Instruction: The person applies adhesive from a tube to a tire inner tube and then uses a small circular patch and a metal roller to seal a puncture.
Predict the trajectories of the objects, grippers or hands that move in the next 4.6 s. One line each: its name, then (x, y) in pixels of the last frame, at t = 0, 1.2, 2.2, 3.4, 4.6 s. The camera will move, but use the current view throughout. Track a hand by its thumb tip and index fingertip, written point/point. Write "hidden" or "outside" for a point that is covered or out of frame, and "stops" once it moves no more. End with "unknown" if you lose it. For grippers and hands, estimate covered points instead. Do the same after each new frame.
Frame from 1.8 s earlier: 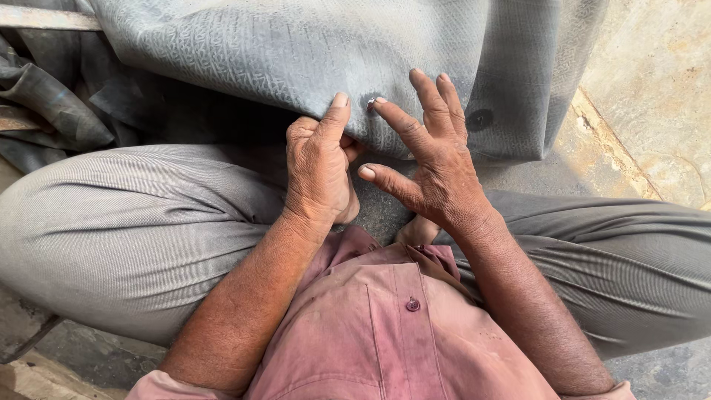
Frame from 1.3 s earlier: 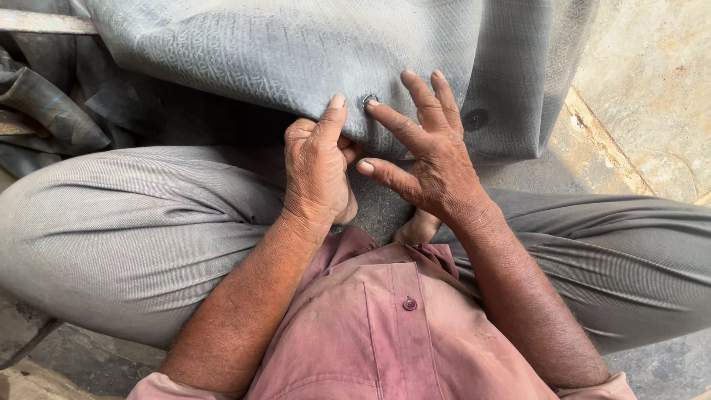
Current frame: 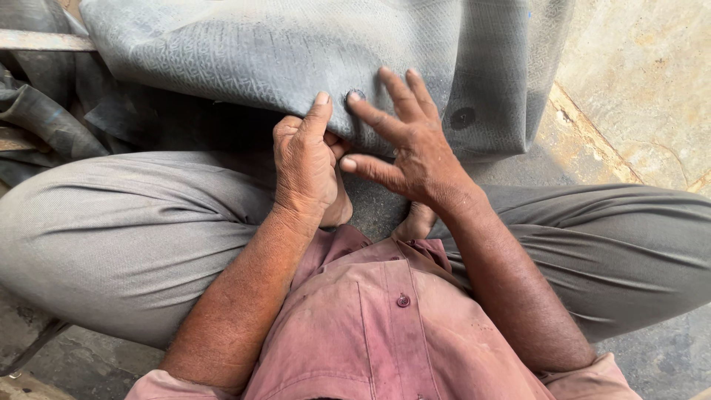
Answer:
large grey deflated inner tube: (333, 58) (334, 61) (329, 49) (340, 10) outside
left hand: (319, 94)/(320, 130) (318, 101)/(319, 133) (328, 81)/(328, 122) (325, 72)/(327, 5) (69, 182)/(69, 198)
right hand: (349, 175)/(356, 108) (343, 181)/(350, 109) (446, 75)/(431, 65) (368, 121)/(403, 41) (423, 69)/(433, 87)

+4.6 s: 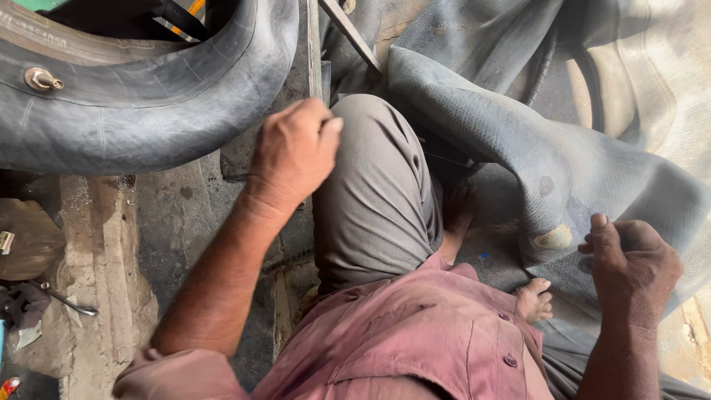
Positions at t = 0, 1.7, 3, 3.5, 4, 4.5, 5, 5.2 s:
yellow-handled scissors: hidden outside hidden (641, 214) (581, 216) (573, 179) (574, 195) (642, 203)
blue half-round patch: hidden hidden hidden (683, 177) (685, 169) (688, 159) (691, 149) (702, 119)
left hand: (335, 120)/(325, 128) (258, 151)/(259, 143) (651, 116)/(644, 110) (631, 185)/(635, 185) (630, 200)/(629, 204) (607, 143)/(606, 145) (613, 159)/(622, 155) (614, 141)/(626, 132)
right hand: (596, 220)/(594, 239) outside unknown

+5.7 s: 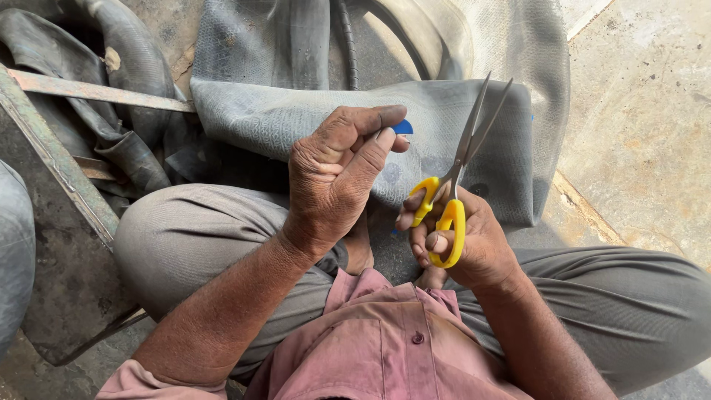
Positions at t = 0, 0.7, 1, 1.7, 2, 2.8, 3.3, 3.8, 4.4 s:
yellow-handled scissors: (457, 172) (414, 188) (411, 186) (420, 179) (420, 181) (417, 184) (419, 182) (417, 183) (411, 186)
blue half-round patch: (402, 128) (398, 134) (392, 124) (415, 144) (416, 146) (412, 149) (411, 146) (411, 144) hidden
left hand: (387, 137)/(394, 114) (386, 130)/(389, 134) (380, 124)/(382, 129) (401, 143)/(405, 149) (403, 145)/(404, 151) (404, 146)/(400, 153) (402, 146)/(400, 149) (398, 139)/(404, 135) (387, 139)/(396, 137)
right hand: (432, 239)/(412, 199) (392, 249)/(393, 208) (389, 244)/(394, 206) (402, 229)/(404, 208) (403, 236)/(404, 209) (397, 237)/(406, 214) (401, 234)/(411, 218) (399, 234)/(408, 224) (396, 233)/(403, 232)

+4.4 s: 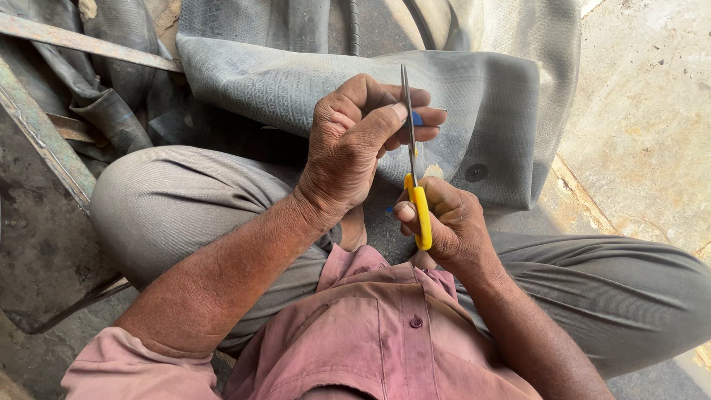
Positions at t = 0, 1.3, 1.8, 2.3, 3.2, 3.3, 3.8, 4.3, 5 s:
yellow-handled scissors: (413, 161) outside (499, 393) hidden hidden hidden hidden (505, 391) hidden
blue half-round patch: hidden hidden (395, 127) (424, 148) (439, 187) hidden hidden hidden hidden
small blue patch piece: (418, 119) hidden (396, 143) (424, 172) (430, 206) (430, 205) (394, 182) (379, 172) hidden
left hand: (394, 107)/(404, 105) (400, 120)/(406, 117) (391, 113)/(393, 112) (417, 134)/(421, 143) (435, 170)/(439, 188) (435, 171)/(442, 187) (392, 171)/(405, 160) (377, 160)/(392, 155) (411, 164)/(419, 170)
right hand: (396, 209)/(402, 209) outside (492, 377)/(487, 390) unknown

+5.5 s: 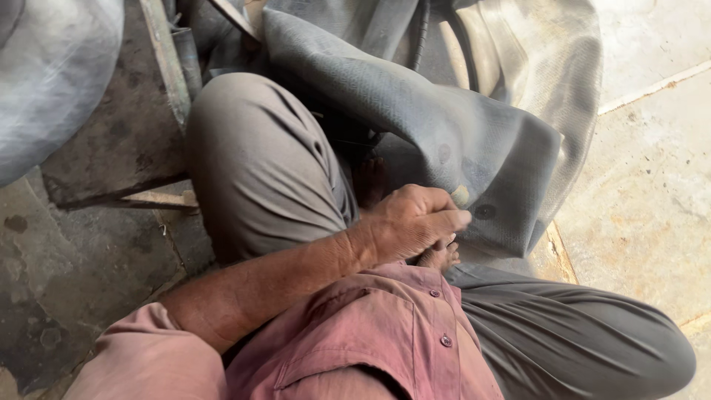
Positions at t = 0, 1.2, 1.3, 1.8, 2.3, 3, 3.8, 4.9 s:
dark metal box with adhesive tube: hidden (141, 137) (131, 129) (123, 141) (130, 138) (110, 153) (110, 153) hidden
left hand: (464, 218)/(457, 231) (78, 174)/(90, 197) (71, 168)/(78, 193) (66, 169)/(82, 194) (54, 146)/(72, 173) (445, 80)/(451, 141) (487, 106)/(491, 148) (513, 165)/(508, 169)
right hand: (551, 328)/(584, 324) (372, 177)/(352, 97) (407, 184)/(390, 118) (462, 211)/(462, 161) (464, 210)/(465, 160) (547, 177)/(552, 166) (476, 173)/(486, 153) (518, 180)/(525, 164)

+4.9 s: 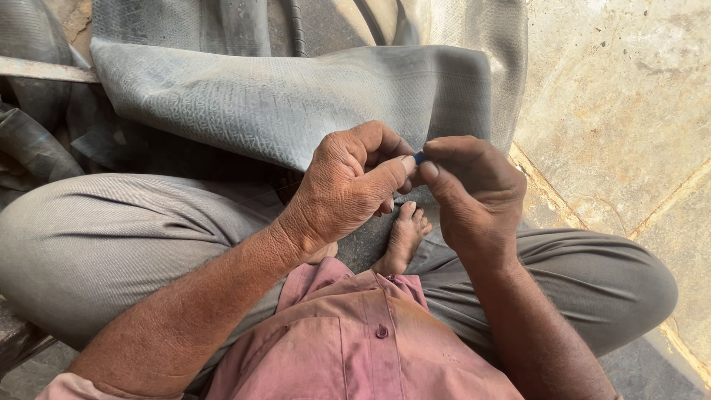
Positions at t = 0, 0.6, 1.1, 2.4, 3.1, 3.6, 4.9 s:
right hand: (428, 174)/(430, 154) (438, 169)/(434, 155) (437, 168)/(433, 154) (436, 171)/(431, 157) (440, 172)/(434, 160) (441, 173)/(434, 160) (446, 154)/(432, 145)

